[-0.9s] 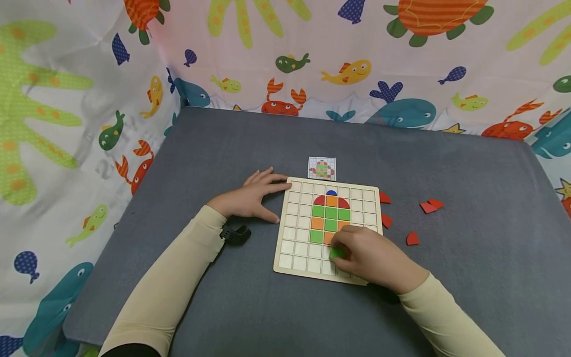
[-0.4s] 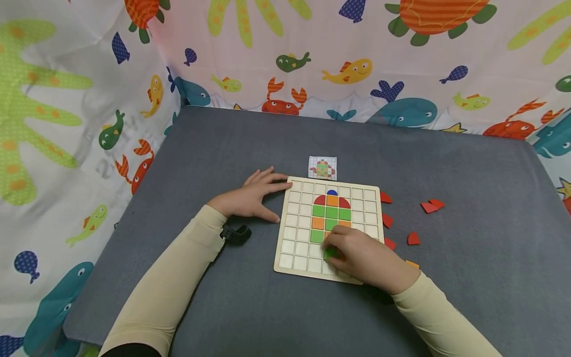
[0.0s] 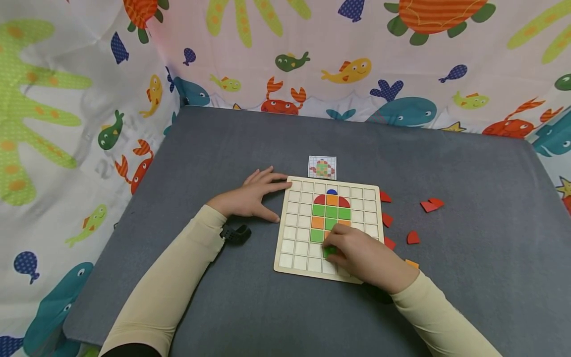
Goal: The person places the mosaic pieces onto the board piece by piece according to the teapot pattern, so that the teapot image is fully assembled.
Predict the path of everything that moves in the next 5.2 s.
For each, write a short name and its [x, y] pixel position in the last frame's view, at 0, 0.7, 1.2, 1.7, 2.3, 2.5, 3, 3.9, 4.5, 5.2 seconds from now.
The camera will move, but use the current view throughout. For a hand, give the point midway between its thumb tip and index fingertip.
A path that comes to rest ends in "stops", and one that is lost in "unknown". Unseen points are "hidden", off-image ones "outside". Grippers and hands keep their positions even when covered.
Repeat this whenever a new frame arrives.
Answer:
orange square tile: [412, 265] [412, 265] [412, 265] [410, 268] [398, 259] [383, 253] [344, 249] [317, 246] stops
right hand: [327, 255] [363, 260] [394, 269] [400, 269] [391, 259] [376, 254] [341, 252] [314, 251] [328, 237] [383, 218]

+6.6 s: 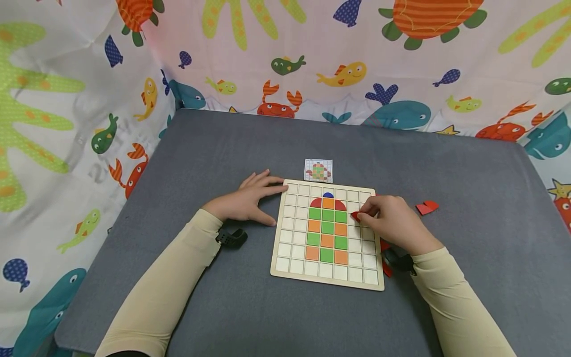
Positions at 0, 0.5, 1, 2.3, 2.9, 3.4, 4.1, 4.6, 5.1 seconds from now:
red quarter-circle tile: [380, 199] [380, 199] [381, 205] [381, 215] [368, 231] stops
red quarter-circle tile: [385, 246] [385, 246] [385, 246] [385, 246] [385, 246] [385, 246] [386, 246] [384, 244] [371, 248]
right hand: [360, 217] [357, 221] [367, 214] [382, 214] [368, 231] [367, 232] [382, 247] [379, 248] [369, 249]

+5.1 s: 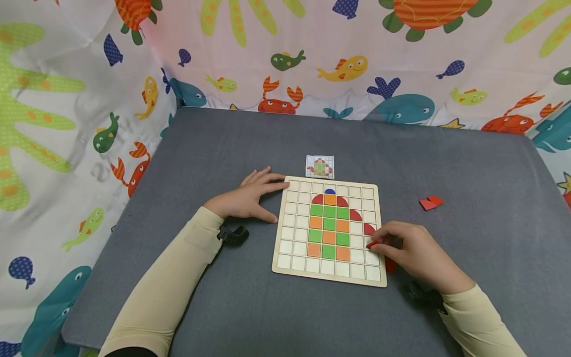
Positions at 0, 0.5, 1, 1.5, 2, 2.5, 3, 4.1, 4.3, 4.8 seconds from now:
red quarter-circle tile: [391, 265] [391, 265] [391, 265] [391, 265] [390, 265] [391, 262] [377, 255] [355, 255] stops
right hand: [371, 245] [368, 242] [369, 244] [369, 244] [385, 257] [389, 263] [375, 257] [355, 251] [366, 237] [422, 201]

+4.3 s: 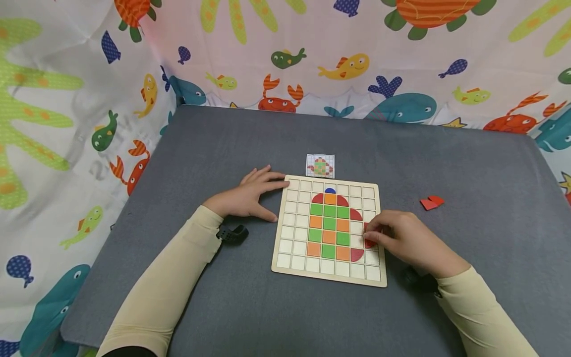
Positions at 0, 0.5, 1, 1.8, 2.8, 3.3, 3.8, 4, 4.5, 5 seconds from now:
red quarter-circle tile: [427, 204] [428, 205] [425, 205] [398, 212] [322, 214] [305, 218] [303, 218] stops
right hand: [366, 237] [423, 202] [421, 209] [391, 215] [316, 219] [300, 221] [299, 226] [298, 226] [345, 196] [393, 188]

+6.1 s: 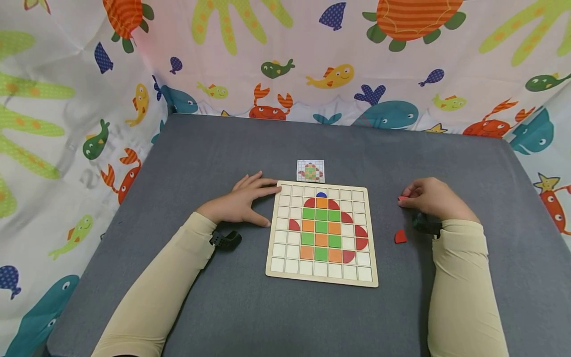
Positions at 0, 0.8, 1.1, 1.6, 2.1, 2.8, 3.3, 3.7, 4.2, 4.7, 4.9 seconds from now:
red quarter-circle tile: [403, 199] [359, 185] [330, 197] [301, 225] [294, 236] stops
right hand: [402, 201] [358, 190] [330, 201] [297, 233] [295, 241] [294, 241] [303, 235] [302, 234] [294, 238] [306, 233] [327, 230]

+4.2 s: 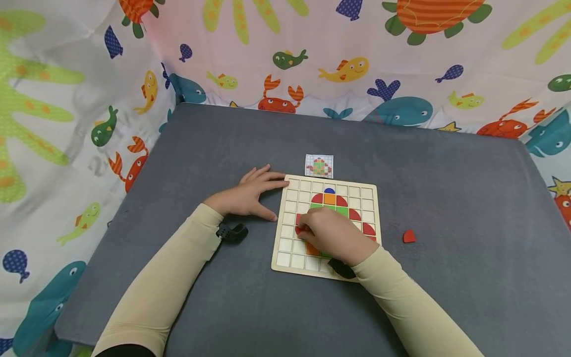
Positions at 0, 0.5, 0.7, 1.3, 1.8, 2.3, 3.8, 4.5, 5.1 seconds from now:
red quarter-circle tile: [409, 237] [409, 237] [409, 237] [410, 233] [408, 231] [397, 229] [289, 216] stops
right hand: [302, 234] [314, 230] [335, 228] [391, 230] [399, 233] [389, 232] [292, 213] [292, 218] [294, 226]

